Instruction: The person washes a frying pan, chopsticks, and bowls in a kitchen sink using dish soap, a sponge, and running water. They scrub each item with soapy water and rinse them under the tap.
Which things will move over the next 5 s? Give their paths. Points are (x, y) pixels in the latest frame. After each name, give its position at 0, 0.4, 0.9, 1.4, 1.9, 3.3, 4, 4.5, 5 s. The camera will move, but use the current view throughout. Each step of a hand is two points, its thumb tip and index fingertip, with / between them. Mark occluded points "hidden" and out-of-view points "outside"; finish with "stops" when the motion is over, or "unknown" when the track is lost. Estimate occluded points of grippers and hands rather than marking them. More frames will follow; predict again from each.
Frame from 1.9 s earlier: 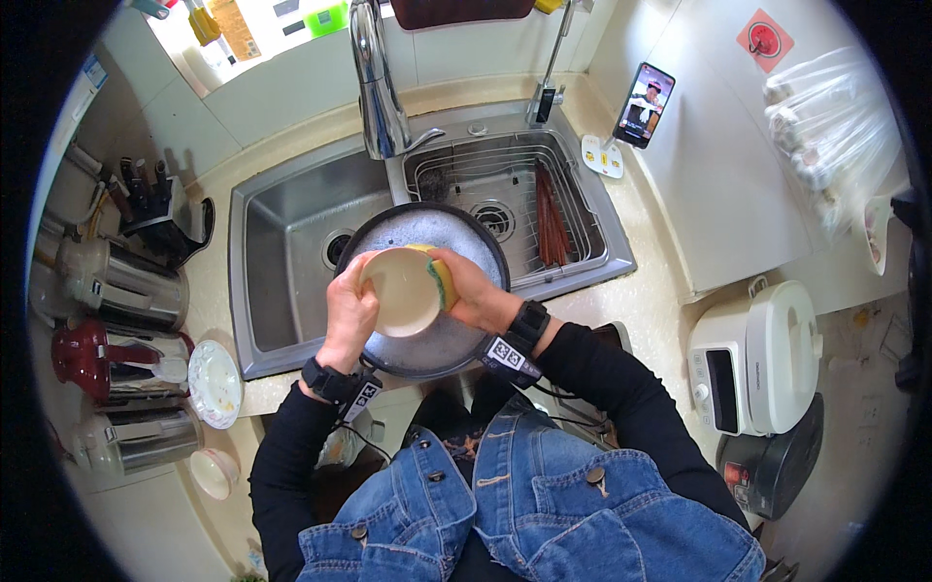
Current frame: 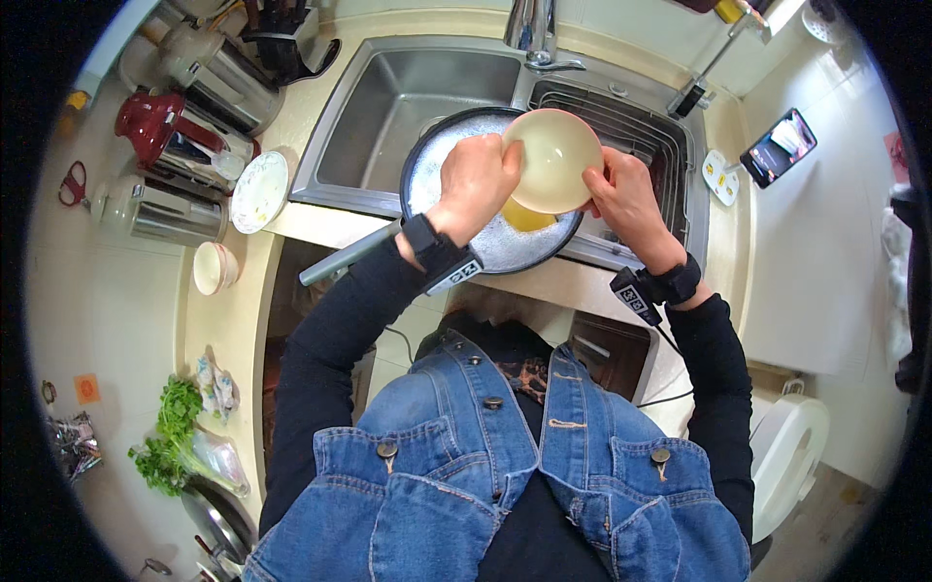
cream bowl with pink rim: (553, 160) (543, 149) (480, 146) (441, 166) (418, 177) (402, 220) (427, 197) (434, 201) (434, 201)
left hand: (516, 152)/(501, 167) (508, 154)/(510, 157) (451, 141)/(456, 141) (409, 167)/(412, 166) (386, 173)/(400, 180) (412, 189)/(402, 198) (397, 183)/(400, 191) (403, 181)/(405, 190) (403, 179)/(411, 188)
right hand: (590, 171)/(582, 179) (579, 151)/(578, 171) (517, 145)/(526, 158) (478, 157)/(489, 187) (451, 165)/(465, 194) (437, 198)/(447, 217) (458, 185)/(472, 192) (448, 190)/(456, 179) (448, 170)/(455, 171)

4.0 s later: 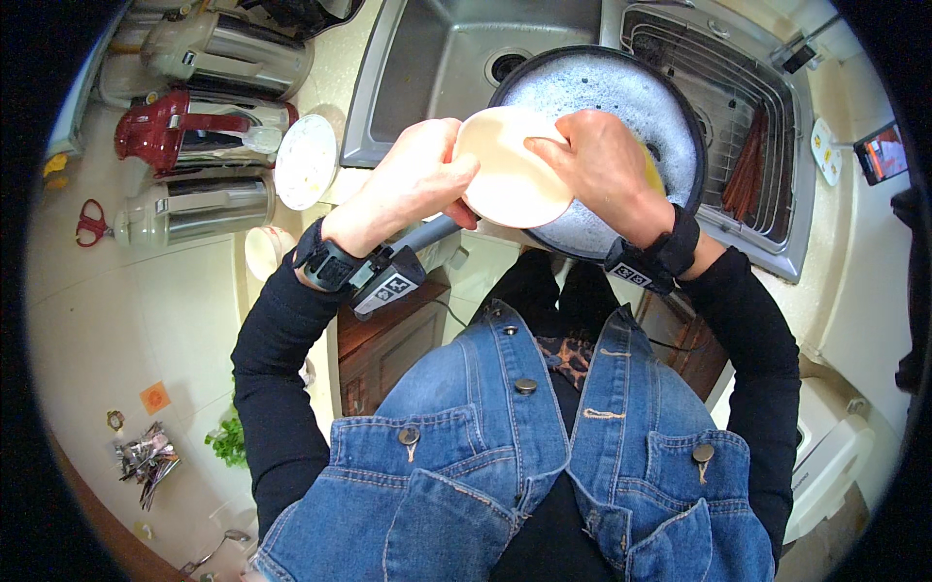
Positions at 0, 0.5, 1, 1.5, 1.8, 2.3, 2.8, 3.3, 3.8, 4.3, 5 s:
cream bowl with pink rim: (513, 167) (522, 173) (523, 175) (543, 198) (544, 167) (549, 177) (542, 148) (533, 137) (534, 126) (580, 117) (554, 146)
left hand: (474, 157)/(477, 161) (483, 156)/(484, 161) (483, 153)/(492, 157) (503, 165)/(517, 163) (500, 140)/(516, 141) (508, 149)/(527, 147) (499, 134)/(521, 129) (497, 120)/(513, 121) (495, 113)/(510, 111) (548, 116)/(551, 99) (535, 103)/(527, 98)
right hand: (550, 149)/(565, 153) (538, 156)/(546, 139) (539, 136)/(546, 134) (538, 144)/(560, 137) (565, 160)/(575, 162) (561, 136)/(590, 144) (741, 180)/(754, 192) (893, 160)/(890, 168) unknown

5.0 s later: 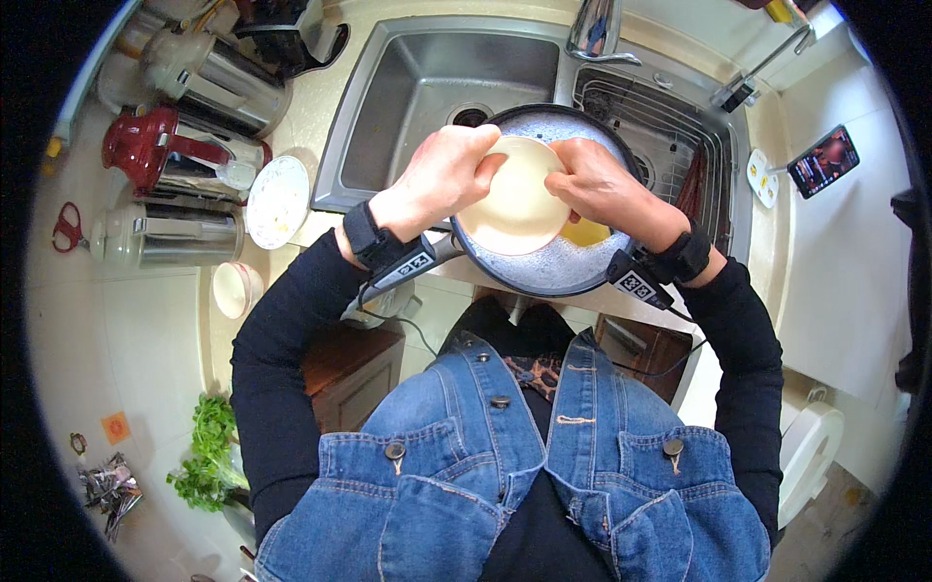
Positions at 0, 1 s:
cream bowl with pink rim: (514, 195) (511, 218)
left hand: (499, 157)/(492, 152) (516, 188)/(515, 171)
right hand: (550, 179)/(552, 191) (553, 207)/(563, 219)

